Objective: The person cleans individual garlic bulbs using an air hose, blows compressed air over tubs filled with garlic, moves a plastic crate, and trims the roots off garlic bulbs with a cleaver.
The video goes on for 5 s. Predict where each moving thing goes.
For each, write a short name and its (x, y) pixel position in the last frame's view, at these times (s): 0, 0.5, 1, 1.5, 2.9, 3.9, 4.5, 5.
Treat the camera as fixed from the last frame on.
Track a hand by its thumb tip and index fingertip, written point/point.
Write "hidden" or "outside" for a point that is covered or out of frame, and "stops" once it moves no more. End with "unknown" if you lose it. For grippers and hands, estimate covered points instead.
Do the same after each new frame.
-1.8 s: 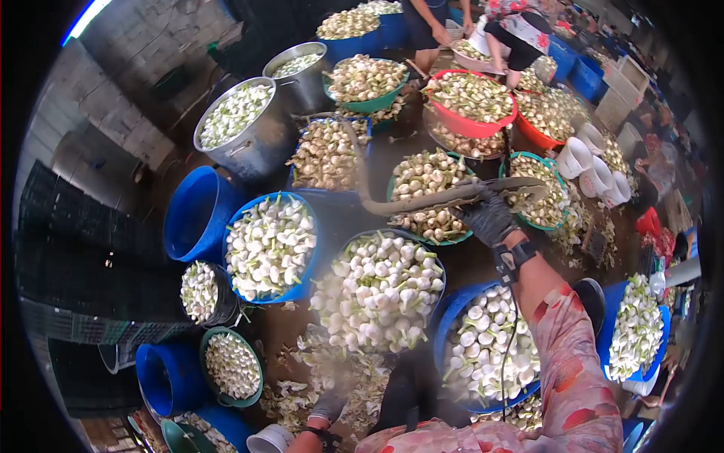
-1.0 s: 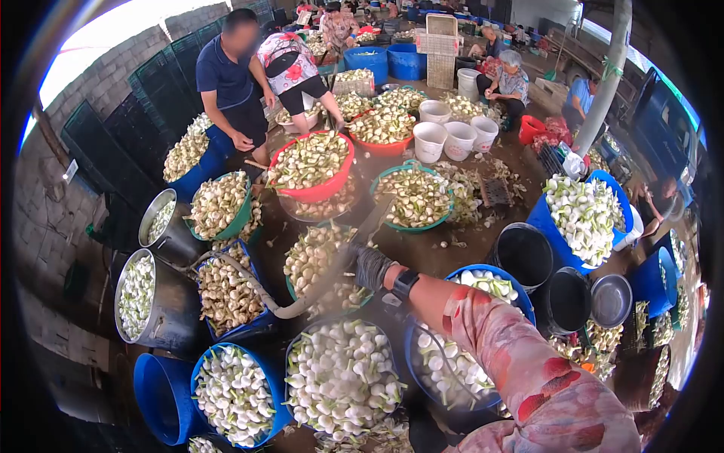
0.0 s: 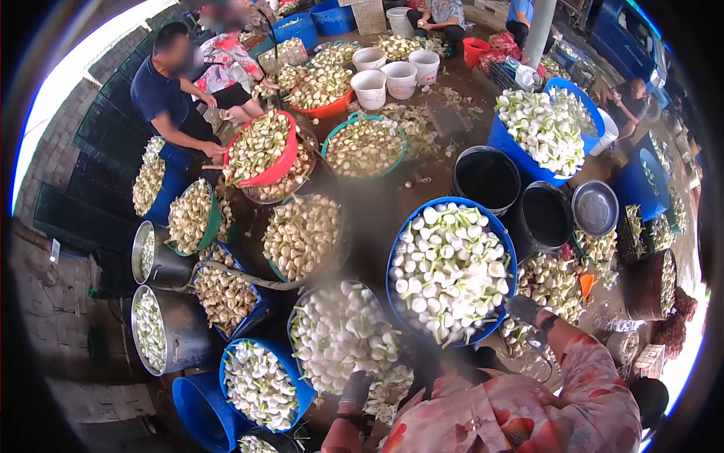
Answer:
garlic bulb with loose skin: hidden hidden hidden (589, 299) (589, 299) (589, 299) (655, 295) (686, 302)
left hand: (370, 378)/(369, 374) (430, 345)/(418, 336) (458, 346)/(463, 342) (479, 334)/(476, 334) (608, 328)/(604, 328) (596, 288)/(593, 301) (659, 297)/(655, 293) (687, 304)/(687, 301)
right hand: (504, 307)/(505, 308) (548, 382)/(548, 378) (559, 399)/(556, 399) (559, 413)/(550, 420) (620, 402)/(616, 403) (636, 325)/(634, 323) (664, 302)/(662, 300) (688, 307)/(686, 308)

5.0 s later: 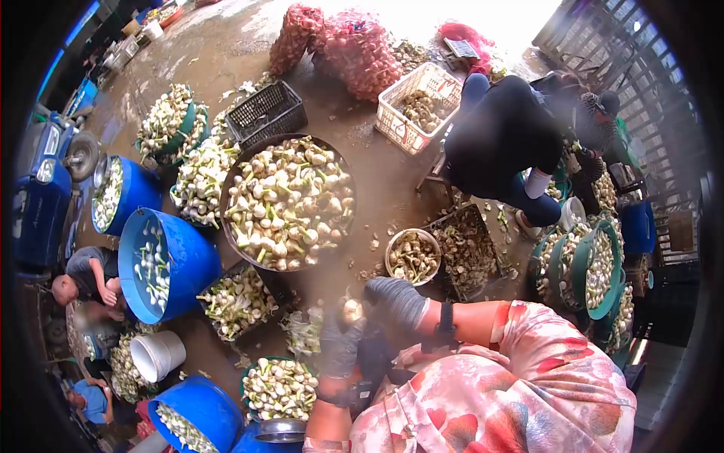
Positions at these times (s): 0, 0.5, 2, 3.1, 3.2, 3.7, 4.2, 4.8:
garlic bulb with loose skin: (352, 309) (314, 231) (351, 31) (268, 48) (268, 53) (267, 75) (223, 29) (193, 2)
black plastic crate: (266, 116) (266, 116) (266, 116) (266, 116) (266, 116) (263, 127) (240, 53) outside
left hand: (362, 318)/(344, 299) (299, 235)/(313, 211) (350, 25)/(349, 31) (263, 41)/(265, 48) (260, 49)/(264, 54) (257, 74)/(264, 75) (219, 27)/(223, 29) (191, 3)/(194, 3)
right hand: (368, 307)/(368, 302) (388, 222)/(393, 213) (362, 25)/(362, 27) (272, 45)/(274, 47) (292, 66)/(297, 68) (294, 102)/(297, 102) (272, 28)/(275, 29) outside

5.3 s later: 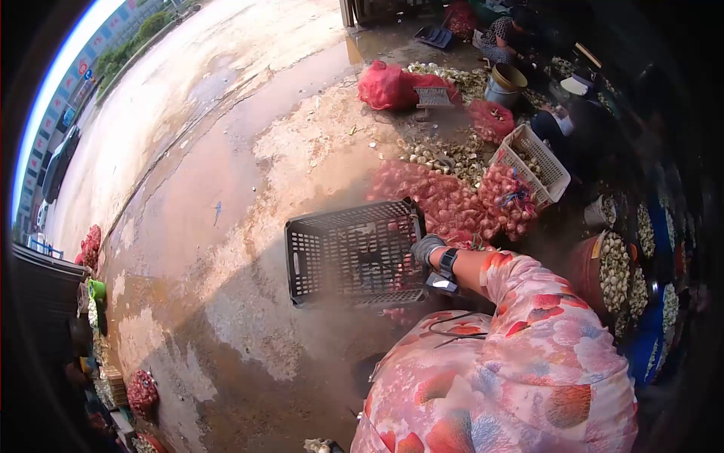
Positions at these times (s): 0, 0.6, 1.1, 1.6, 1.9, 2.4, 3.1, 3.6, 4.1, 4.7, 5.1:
garlic bulb with loose skin: (317, 446) (170, 213) (236, 92) (336, 33) (378, 36) (434, 59) (459, 84) (486, 95) (501, 106) (540, 135) hidden
black plastic crate: (354, 255) (384, 209) (384, 219) (322, 207) (303, 192) (344, 154) stops
left hand: (304, 424)/(305, 417) (177, 212)/(175, 210) (236, 88)/(239, 89) (341, 25)/(344, 29) (381, 28)/(383, 33) (435, 32)/(446, 37) (467, 59)/(474, 74) (504, 81)/(507, 91) (511, 89)/(513, 97) (494, 85)/(497, 97) (484, 68)/(482, 71)
right hand: (425, 257)/(423, 256) (408, 239)/(409, 234) (383, 221)/(388, 226) (297, 181)/(295, 186) (290, 145)/(284, 148) (426, 37)/(438, 45) (459, 86)/(461, 91) (491, 96)/(494, 101) (512, 91)/(509, 99) (472, 73)/(464, 82) (443, 63)/(438, 65)

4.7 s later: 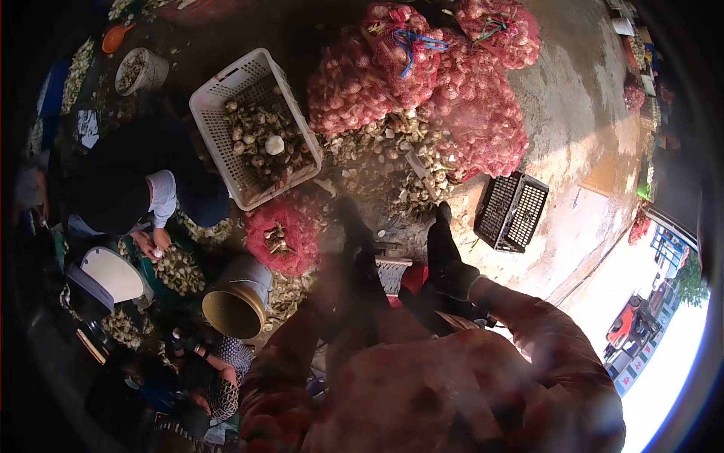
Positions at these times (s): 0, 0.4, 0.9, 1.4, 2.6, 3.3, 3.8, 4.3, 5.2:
steel cleaver: (419, 166) (419, 166) (419, 166) (417, 163) (450, 178) (397, 223) (409, 217) (515, 179) (417, 221)
garlic bulb: hidden hidden hidden (401, 109) (414, 189) (400, 200) (414, 202) (446, 244) (418, 202)
left hand: (371, 268)/(358, 243) (399, 306)/(397, 300) (425, 268)/(424, 269) (411, 117)/(406, 110) (406, 178)/(417, 178) (399, 210)/(402, 196) (414, 214)/(416, 199) (447, 257)/(455, 236) (410, 213)/(419, 203)
right hand: (432, 287)/(438, 271) (462, 309)/(462, 307) (449, 241)/(447, 240) (429, 181)/(430, 175) (456, 202)/(459, 196) (418, 234)/(420, 229) (432, 221)/(432, 215) (487, 193)/(487, 191) (437, 234)/(439, 224)

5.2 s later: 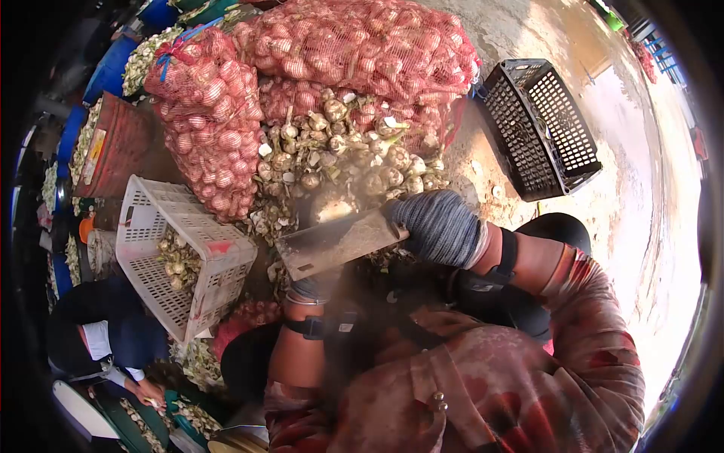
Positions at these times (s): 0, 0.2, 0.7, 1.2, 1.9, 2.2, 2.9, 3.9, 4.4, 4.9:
steel cleaver: (337, 242) (336, 234) (398, 154) (357, 165) (415, 140) (397, 162) (373, 210) (385, 184) (376, 150) (370, 166)
garlic bulb: (333, 208) (337, 207) (341, 228) (384, 272) hidden hidden (381, 238) hidden hidden hidden
garlic bulb: hidden hidden hidden hidden hidden hidden hidden hidden (388, 208) (363, 200)
left hand: (345, 238)/(328, 207) (349, 236)/(331, 205) (366, 238)/(337, 197) (322, 212)/(341, 212) (428, 282)/(426, 274) (433, 278)/(429, 268) (386, 222)/(382, 212) (363, 196)/(366, 186) (391, 217)/(381, 189) (379, 205)/(371, 185)
right hand: (407, 239)/(392, 214) (398, 223)/(384, 208) (430, 174)/(433, 170) (361, 231)/(367, 223) (426, 186)/(429, 183) (430, 196)/(434, 192) (421, 217)/(420, 211) (420, 201)/(425, 192) (394, 200)/(403, 195) (406, 199)/(409, 184)

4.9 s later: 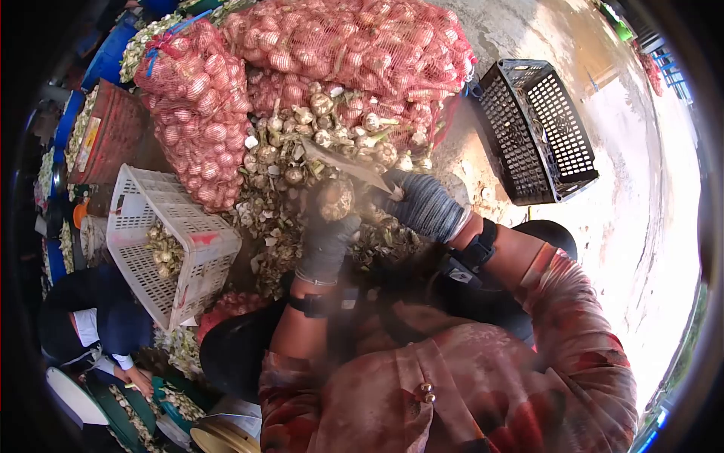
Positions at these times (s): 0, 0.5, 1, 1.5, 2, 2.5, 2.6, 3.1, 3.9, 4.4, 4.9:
steel cleaver: (345, 165) (330, 232) (401, 146) (367, 148) (329, 239) (345, 239) (364, 185) (337, 177) (369, 124) (332, 232) (395, 162)
garlic bulb: (335, 200) (334, 202) (185, 221) hidden hidden hidden hidden hidden hidden hidden hidden
garlic bulb: hidden hidden hidden hidden (328, 210) (340, 212) (340, 224) (346, 216) (344, 206) (331, 202) (313, 223)
left hand: (351, 206)/(344, 185) (351, 222)/(340, 201) (218, 209)/(219, 200) (361, 205)/(353, 193) (335, 227)/(306, 197) (358, 231)/(326, 197) (367, 234)/(332, 199) (317, 201)/(343, 180) (356, 212)/(339, 185) (349, 226)/(326, 194) (336, 229)/(313, 199)
right hand: (380, 201)/(385, 185) (393, 232)/(380, 218) (403, 173)/(411, 170) (393, 187)/(400, 179) (394, 233)/(379, 220) (394, 230)/(386, 215) (404, 201)/(405, 195) (357, 230)/(356, 200) (360, 190)/(380, 199) (392, 228)/(386, 217) (427, 176)/(430, 178)

